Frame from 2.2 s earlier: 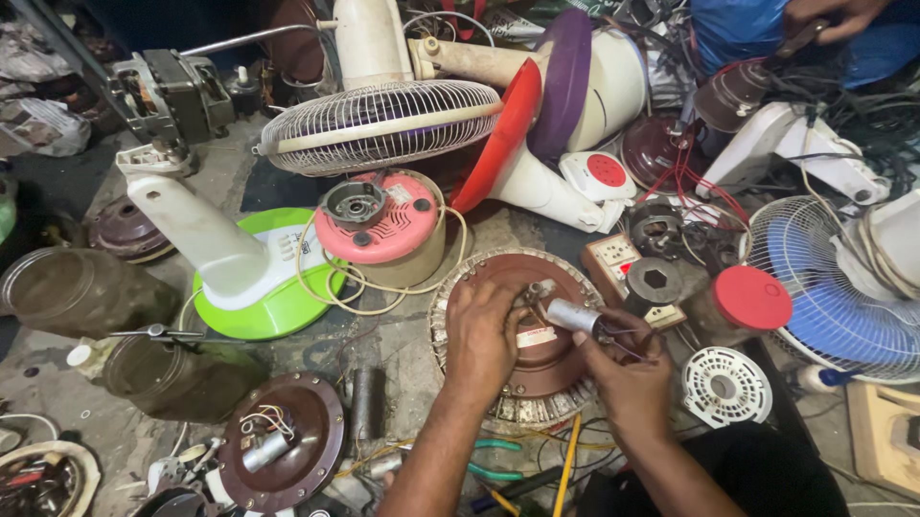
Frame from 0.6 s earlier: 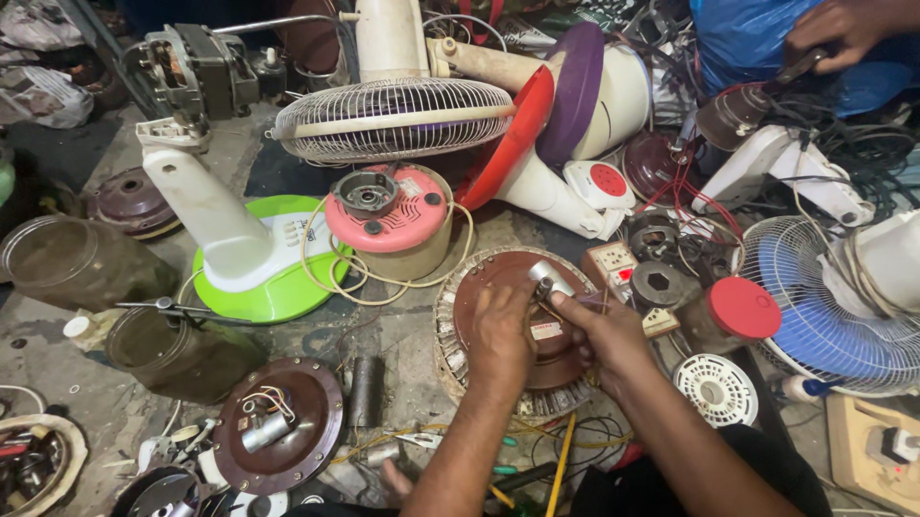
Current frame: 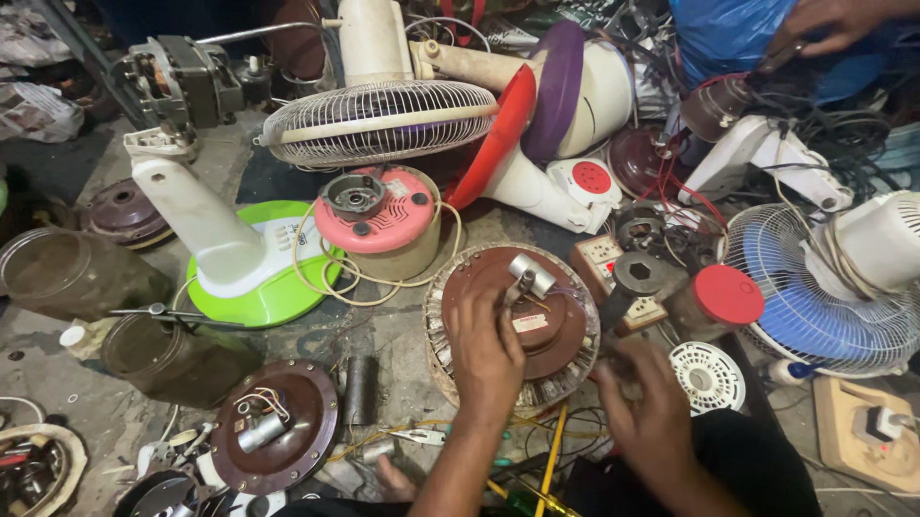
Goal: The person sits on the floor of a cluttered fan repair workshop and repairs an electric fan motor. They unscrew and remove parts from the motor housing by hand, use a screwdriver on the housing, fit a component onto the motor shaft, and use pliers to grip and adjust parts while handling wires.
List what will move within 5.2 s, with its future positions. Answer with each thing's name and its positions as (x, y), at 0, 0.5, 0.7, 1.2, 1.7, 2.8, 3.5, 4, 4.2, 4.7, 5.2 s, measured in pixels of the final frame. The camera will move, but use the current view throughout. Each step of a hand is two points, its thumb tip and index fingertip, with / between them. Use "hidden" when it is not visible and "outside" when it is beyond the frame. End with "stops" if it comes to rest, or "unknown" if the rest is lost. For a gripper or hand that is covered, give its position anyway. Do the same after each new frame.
left hand: (502, 315)/(494, 289) (558, 339)/(568, 315) (556, 344)/(566, 328) (556, 340)/(545, 327) (557, 348)/(548, 332) (542, 334)/(528, 327) (532, 317)/(535, 310) (529, 308)/(527, 299) (526, 308)/(527, 294) (536, 311)/(537, 300) (538, 309)/(541, 302)
right hand: (605, 375)/(616, 351) (578, 334)/(591, 335) (577, 350)/(580, 353) (541, 309)/(540, 291) (548, 296)/(548, 294) (543, 316)/(542, 302) (554, 301)/(556, 295) (550, 306)/(551, 295) (548, 311)/(547, 297) (571, 333)/(548, 309) (557, 302)/(558, 299)

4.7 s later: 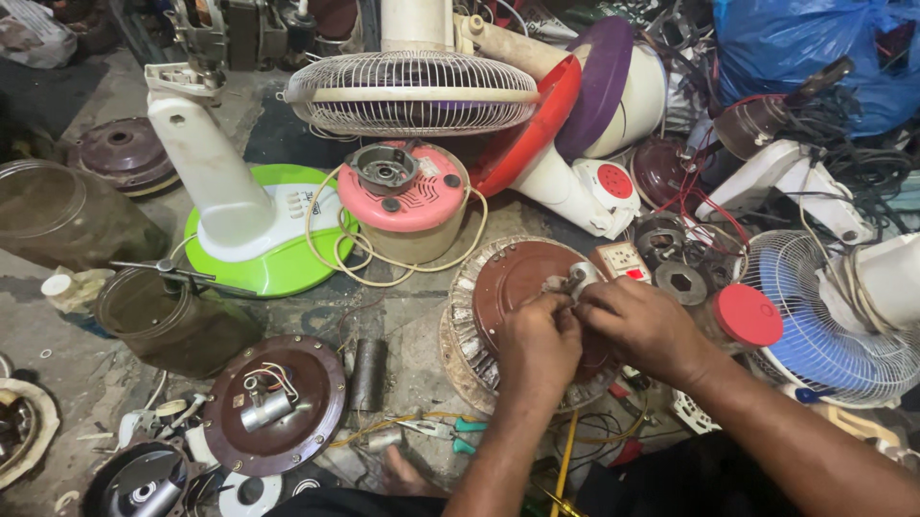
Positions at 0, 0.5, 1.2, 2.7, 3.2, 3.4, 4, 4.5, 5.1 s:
left hand: (567, 312)/(567, 301) (567, 310)/(570, 302) (571, 306)/(573, 298) (570, 306)/(573, 294) (567, 308)/(570, 297) (544, 298)/(549, 283) (544, 328)/(542, 316) (523, 328)/(519, 326) (528, 321)/(523, 323)
right hand: (599, 338)/(580, 311) (584, 305)/(585, 301) (612, 317)/(583, 292) (609, 297)/(607, 279) (593, 301)/(597, 294) (598, 311)/(601, 293) (579, 371)/(586, 356) (573, 338)/(570, 325) (574, 353)/(575, 326)

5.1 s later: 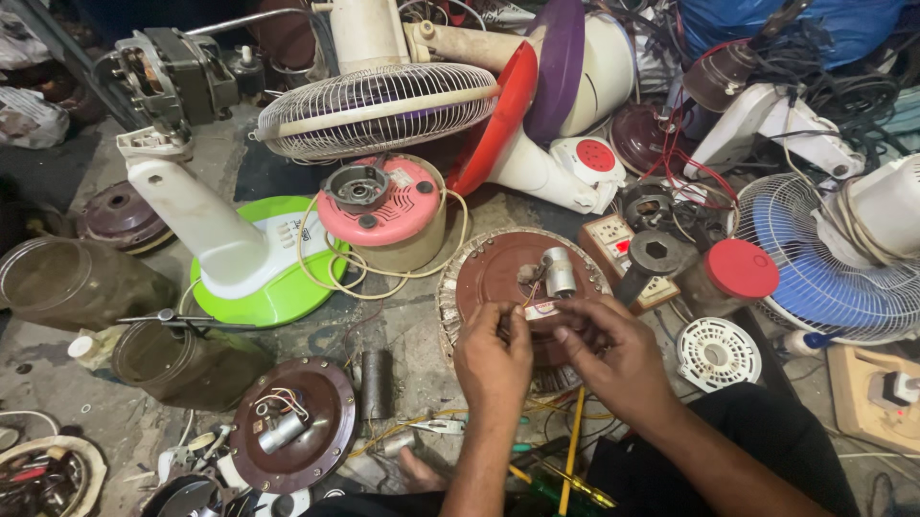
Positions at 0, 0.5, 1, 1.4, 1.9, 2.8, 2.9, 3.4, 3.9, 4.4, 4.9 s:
red-handled wire stripper pliers: (643, 394) (643, 394) (643, 394) (643, 394) (643, 394) (643, 394) (643, 394) (640, 403) (631, 359) (734, 330) (692, 470)
left hand: (515, 311)/(511, 314) (479, 305)/(485, 306) (534, 293)/(532, 280) (529, 274)/(524, 267) (529, 282)/(493, 247) (534, 282)/(523, 276) (530, 279)/(520, 273) stops
right hand: (563, 335)/(560, 309) (543, 331)/(537, 300) (540, 281)/(547, 275) (566, 279)/(568, 276) (534, 268)/(532, 256) (611, 239)/(607, 244) (655, 291)/(654, 297) (598, 360)/(602, 347) (644, 346)/(646, 325) (815, 341)/(817, 346) (757, 483)/(709, 455)

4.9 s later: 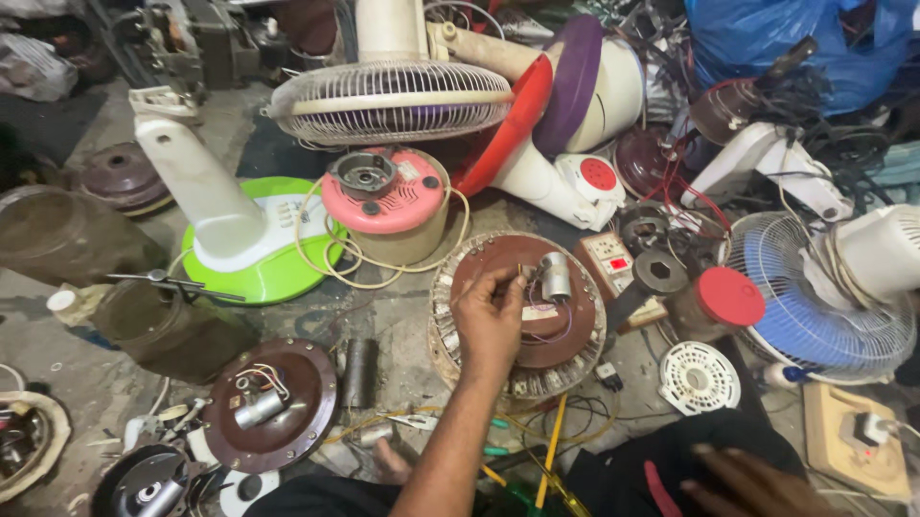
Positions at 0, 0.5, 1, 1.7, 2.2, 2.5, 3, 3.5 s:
red-handled wire stripper pliers: (664, 491) (645, 412) (618, 297) (569, 287) stops
left hand: (519, 281)/(514, 272) (522, 286)/(499, 255) (533, 294)/(528, 287) (546, 289)/(540, 281) (539, 291)/(535, 282) (541, 289)/(539, 281) stops
right hand: (726, 510)/(682, 478) (713, 480)/(662, 471) (626, 323)/(612, 238) (597, 327)/(585, 242) (601, 321)/(600, 239) (597, 324)/(586, 234) (601, 325)/(591, 245) (599, 322)/(596, 254)

